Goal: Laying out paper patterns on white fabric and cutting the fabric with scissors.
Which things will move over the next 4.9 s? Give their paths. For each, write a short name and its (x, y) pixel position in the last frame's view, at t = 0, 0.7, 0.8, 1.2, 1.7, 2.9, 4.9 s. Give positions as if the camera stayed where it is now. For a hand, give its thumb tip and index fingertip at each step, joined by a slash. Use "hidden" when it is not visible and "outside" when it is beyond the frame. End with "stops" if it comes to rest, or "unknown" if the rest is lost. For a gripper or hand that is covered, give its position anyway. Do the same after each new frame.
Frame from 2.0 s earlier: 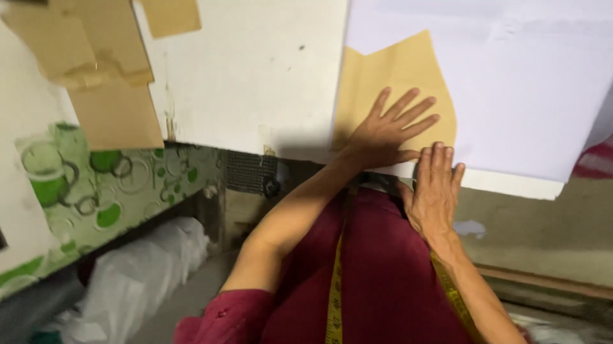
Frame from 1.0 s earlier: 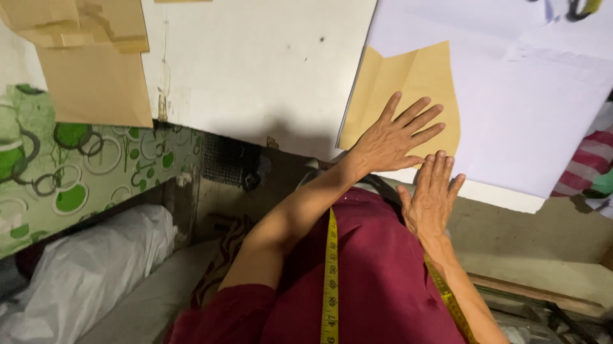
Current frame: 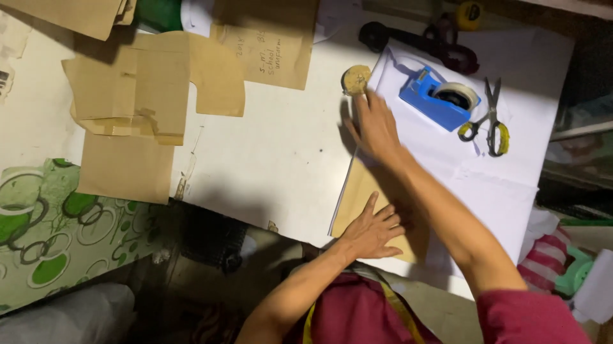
brown metal ring weight: (374, 36) (394, 122) (396, 133) (407, 177) (510, 195) (505, 197) (505, 197)
round gold speckled weight: (356, 79) (356, 79) (356, 79) (356, 79) (356, 79) (381, 147) (394, 195)
left hand: (400, 254)/(397, 232) (388, 240)/(388, 232) (395, 248)/(403, 225) (397, 251)/(406, 226) (401, 250)/(420, 222) (392, 236)/(395, 223) (407, 247)/(413, 241)

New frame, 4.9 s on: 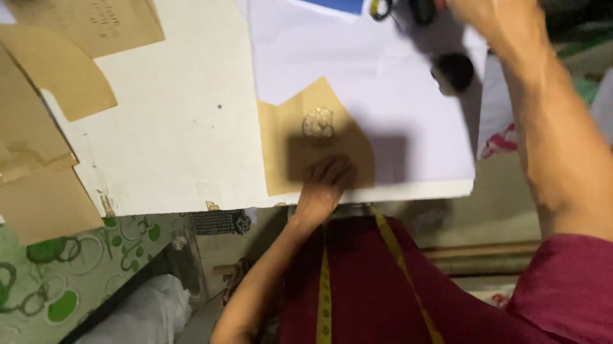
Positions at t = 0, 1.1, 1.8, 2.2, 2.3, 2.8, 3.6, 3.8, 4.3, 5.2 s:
red-handled fabric scissors: hidden (380, 232) (382, 223) (382, 222) (383, 222) (385, 222) (384, 223) (384, 223) (384, 217) (386, 211)
left hand: (351, 178)/(356, 169) (366, 196)/(371, 183) (366, 194)/(371, 182) (366, 193)/(371, 180) (366, 193)/(371, 180) (366, 189)/(372, 184) (363, 186)/(369, 176) (363, 187)/(368, 174) (364, 194)/(365, 174) (349, 173)/(358, 163)
right hand: (444, 39)/(469, 37) (370, 264)/(370, 261) (368, 249)/(379, 262) (368, 250)/(380, 264) (368, 251)/(380, 262) (371, 252)/(384, 261) (372, 252)/(389, 267) (371, 251)/(389, 268) (370, 245)/(388, 261) (376, 242)/(391, 253)

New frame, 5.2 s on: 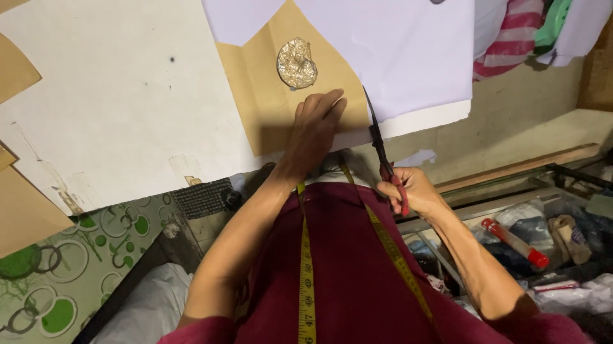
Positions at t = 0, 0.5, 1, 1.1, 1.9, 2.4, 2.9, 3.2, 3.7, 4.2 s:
red-handled fabric scissors: (381, 151) (380, 146) (381, 139) (382, 138) (382, 121) (385, 117) (385, 109) (378, 99) (377, 95) (376, 89)
left hand: (336, 115)/(344, 101) (338, 112)/(346, 96) (340, 111)/(343, 89) (340, 112)/(341, 88) (339, 114)/(338, 86) stops
right hand: (375, 185)/(393, 194) (374, 174)/(385, 185) (375, 173)/(395, 184) (376, 172)/(395, 184) (381, 155)/(398, 165) (387, 151)/(406, 158) (388, 145)/(411, 149) (382, 135)/(403, 140) (380, 129)/(404, 133) (380, 126)/(404, 128)

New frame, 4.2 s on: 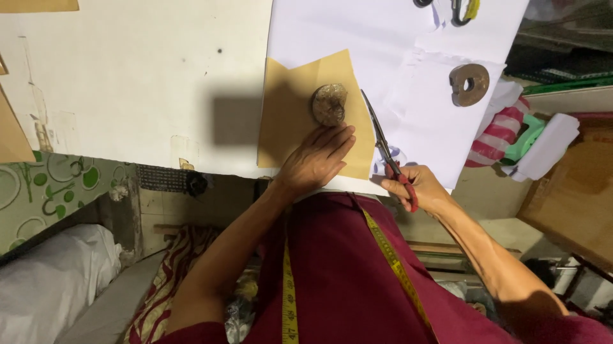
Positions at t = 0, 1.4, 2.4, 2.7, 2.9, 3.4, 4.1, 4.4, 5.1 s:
red-handled fabric scissors: (386, 152) (378, 134) (371, 117) (371, 117) (370, 117) (367, 109) (361, 98) (360, 89) (374, 87)
left hand: (345, 162)/(355, 138) (344, 107)/(327, 69) stops
right hand: (379, 184)/(397, 194) (369, 169)/(389, 179) (361, 150)/(382, 165) (358, 152)/(381, 164) (361, 149)/(382, 163) (356, 144)/(378, 158) (346, 130)/(368, 149) (343, 118)/(364, 138) (374, 122)/(392, 133)

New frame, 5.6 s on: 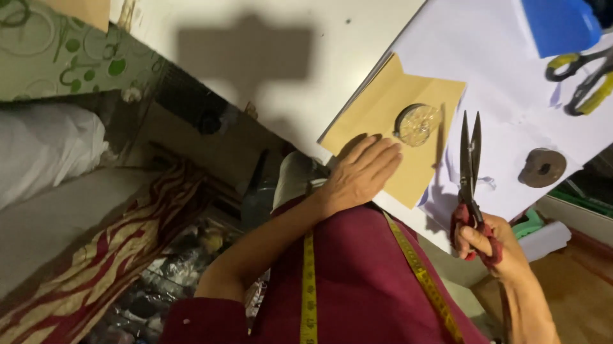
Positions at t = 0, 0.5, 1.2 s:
red-handled fabric scissors: (468, 189) (443, 206) (496, 174)
left hand: (387, 165)/(403, 154) (380, 184)/(385, 150) (425, 139)/(422, 111)
right hand: (460, 230)/(464, 250) (433, 239)/(445, 260) (489, 202)/(502, 220)

